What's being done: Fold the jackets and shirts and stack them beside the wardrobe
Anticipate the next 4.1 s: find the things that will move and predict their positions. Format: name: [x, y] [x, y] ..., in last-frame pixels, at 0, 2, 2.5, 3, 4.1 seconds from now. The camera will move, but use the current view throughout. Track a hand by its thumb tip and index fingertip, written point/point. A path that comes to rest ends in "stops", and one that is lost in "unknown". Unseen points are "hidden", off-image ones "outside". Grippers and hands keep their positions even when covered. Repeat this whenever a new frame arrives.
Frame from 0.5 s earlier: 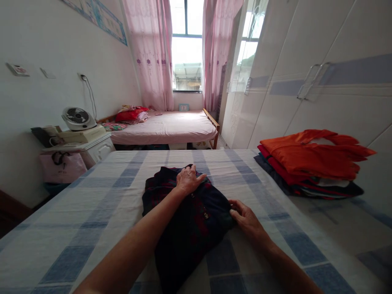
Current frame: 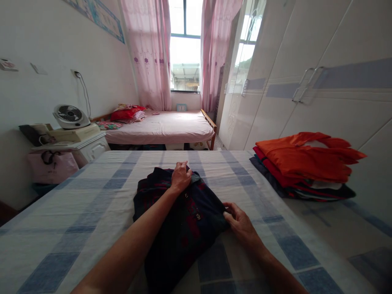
dark plaid shirt: [181, 219] [378, 70] [304, 144] [306, 150] [306, 150]
right hand: [223, 211]/[219, 204] [381, 65]/[390, 54] [297, 145]/[288, 143] [232, 191]/[228, 190] [231, 194]/[225, 192]

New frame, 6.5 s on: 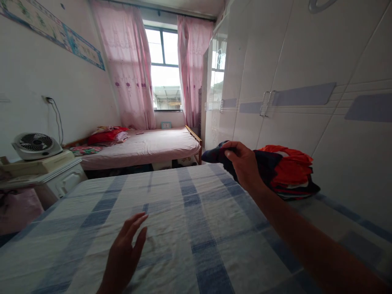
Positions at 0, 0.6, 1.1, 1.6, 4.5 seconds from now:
dark plaid shirt: [236, 162] [184, 224] [193, 216] [187, 222] hidden
left hand: [145, 230]/[147, 219] [166, 240]/[165, 223] [157, 208]/[148, 217] [156, 248]/[154, 250] unknown
right hand: [226, 152]/[221, 145] [202, 202]/[195, 197] [224, 197]/[219, 194] [223, 198]/[218, 196] [221, 198]/[215, 195]

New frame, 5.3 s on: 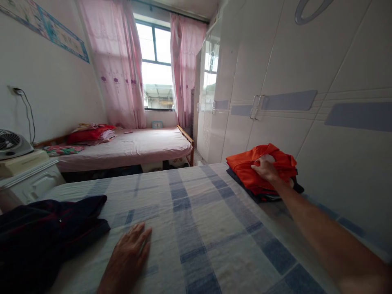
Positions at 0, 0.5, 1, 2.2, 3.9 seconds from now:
orange jacket: [262, 166] [164, 203] [162, 231] hidden [1, 288]
left hand: [146, 243]/[151, 229] [131, 238]/[129, 216] [143, 239]/[145, 223] unknown
right hand: [250, 166]/[253, 165] [186, 167]/[183, 163] [204, 201]/[199, 199] [211, 196]/[206, 198] [205, 205]/[201, 205]

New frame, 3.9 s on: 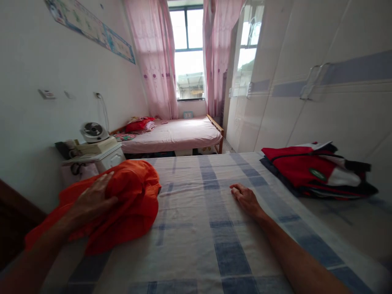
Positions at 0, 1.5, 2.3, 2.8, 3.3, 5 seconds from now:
red, white and black jacket: [314, 168] hidden [188, 219] [200, 223] [212, 198] [83, 209]
left hand: [120, 190]/[121, 176] [187, 215]/[192, 210] [189, 218]/[193, 209] [174, 210]/[177, 210] [183, 167]/[180, 167] [100, 185]/[104, 176]

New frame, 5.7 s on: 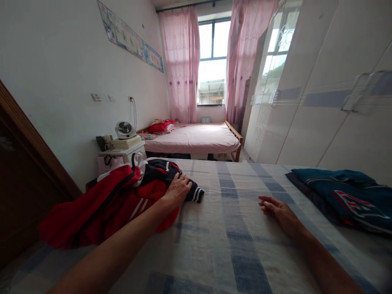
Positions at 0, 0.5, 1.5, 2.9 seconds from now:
red, white and black jacket: [116, 203] [115, 203] [155, 179] [155, 179]
teal varsity jacket: [346, 196] [346, 196] [346, 196] [275, 180]
left hand: [187, 192]/[191, 187] [181, 196]/[191, 190] [190, 192]/[197, 180] [198, 206]/[201, 196]
right hand: [262, 203]/[259, 198] [261, 203]/[258, 198] [265, 198]/[261, 195] [282, 154]/[282, 157]

